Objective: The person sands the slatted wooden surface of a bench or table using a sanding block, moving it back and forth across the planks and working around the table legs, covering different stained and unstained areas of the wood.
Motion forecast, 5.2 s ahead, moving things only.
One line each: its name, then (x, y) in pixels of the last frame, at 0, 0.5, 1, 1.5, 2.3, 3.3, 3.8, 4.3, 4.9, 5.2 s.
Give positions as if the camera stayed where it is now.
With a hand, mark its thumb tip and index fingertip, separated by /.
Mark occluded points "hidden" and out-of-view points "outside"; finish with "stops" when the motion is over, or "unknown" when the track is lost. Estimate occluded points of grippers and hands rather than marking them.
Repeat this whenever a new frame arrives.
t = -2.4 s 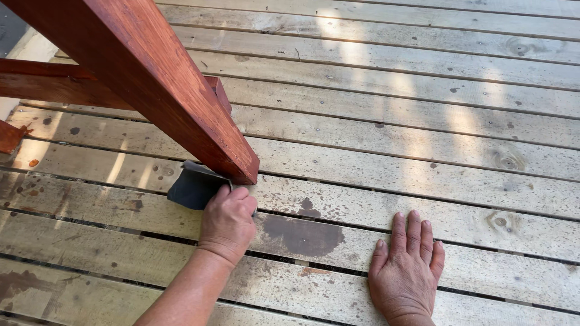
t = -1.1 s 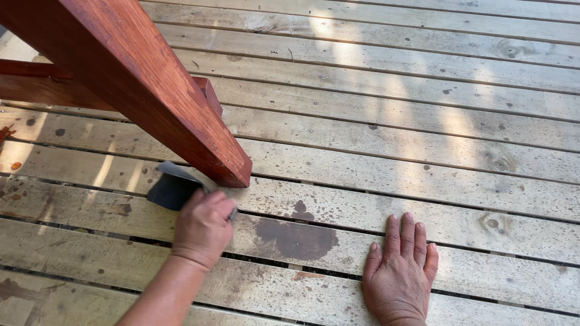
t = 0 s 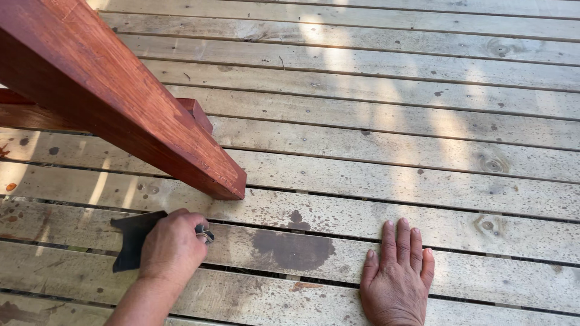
dark gray sandpaper sheet: (150, 239) (124, 244) (170, 261) (268, 221) (347, 196) (308, 206) (328, 207) (311, 211) (309, 188) (312, 209)
left hand: (198, 233)/(200, 213) (178, 250)/(167, 220) (214, 244)/(187, 222) (308, 229)/(298, 188) (372, 202)/(362, 160) (343, 205)/(331, 173) (351, 211)/(348, 168) (332, 210)/(321, 172) (336, 195)/(329, 161) (341, 208)/(332, 173)
right hand: (372, 252)/(393, 223) (364, 255)/(387, 226) (349, 262)/(362, 234) (461, 213)/(472, 184) (438, 198)/(467, 176) (431, 202)/(454, 181) (434, 197)/(458, 176) stops

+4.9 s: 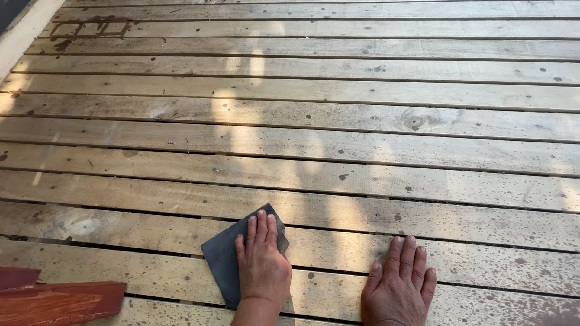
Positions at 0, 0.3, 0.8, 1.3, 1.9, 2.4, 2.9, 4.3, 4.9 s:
dark gray sandpaper sheet: (245, 255) (246, 279) (237, 262) (285, 276) (272, 250) (238, 236) (191, 255) (258, 243) (217, 233)
left hand: (274, 261)/(268, 223) (278, 276)/(272, 235) (268, 264)/(260, 224) (309, 280)/(314, 241) (303, 268)/(301, 227) (281, 246)/(273, 207) (243, 252)/(230, 219) (296, 247)/(289, 214) (269, 216)/(252, 189)

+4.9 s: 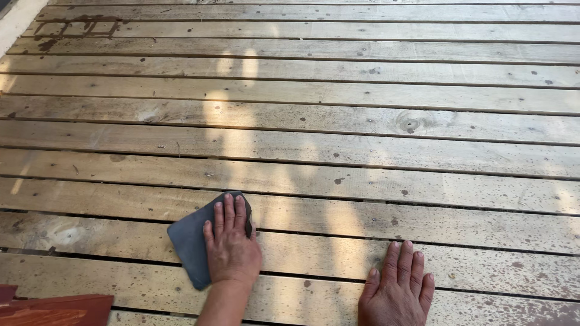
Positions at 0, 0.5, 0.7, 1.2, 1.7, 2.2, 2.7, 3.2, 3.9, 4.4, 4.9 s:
dark gray sandpaper sheet: (210, 238) (202, 241) (311, 251) (307, 243) (216, 229) (193, 219) (225, 215) (307, 235) (228, 236) (241, 246) (267, 251)
left hand: (263, 220)/(246, 193) (252, 229)/(231, 199) (332, 262)/(325, 216) (331, 255)/(324, 212) (257, 223)/(246, 188) (245, 203)/(233, 175) (262, 207)/(259, 179) (337, 237)/(342, 203) (264, 239)/(269, 205) (261, 254)/(274, 214) (281, 263)/(297, 225)

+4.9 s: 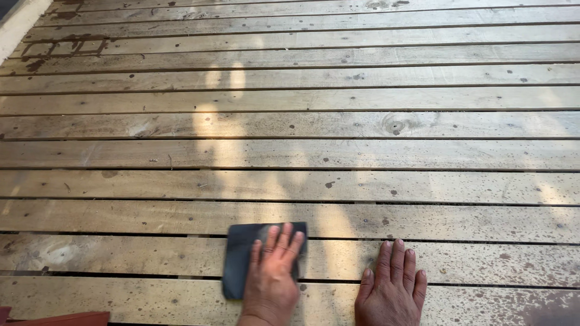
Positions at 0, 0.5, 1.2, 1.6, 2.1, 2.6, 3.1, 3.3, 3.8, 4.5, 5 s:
dark gray sandpaper sheet: (264, 259) (257, 267) (220, 281) (220, 277) (219, 287) (293, 246) (245, 217) (347, 210) (339, 224) (243, 233) (342, 261)
left hand: (278, 270)/(292, 231) (274, 266)/(287, 230) (257, 289)/(250, 245) (259, 285)/(249, 238) (251, 294)/(250, 250) (329, 254)/(319, 213) (286, 214)/(273, 181) (364, 224)/(368, 187) (366, 238)/(367, 204) (285, 237)/(277, 205) (363, 284)/(368, 236)
right hand: (370, 270)/(392, 244) (370, 272)/(391, 246) (367, 271)/(388, 245) (368, 269)/(390, 243) (368, 268)/(389, 242) (366, 267)/(391, 241) (367, 274)/(388, 248) (368, 276)/(391, 250) (367, 274)/(388, 250) (409, 270)/(424, 234) (464, 270)/(480, 246)

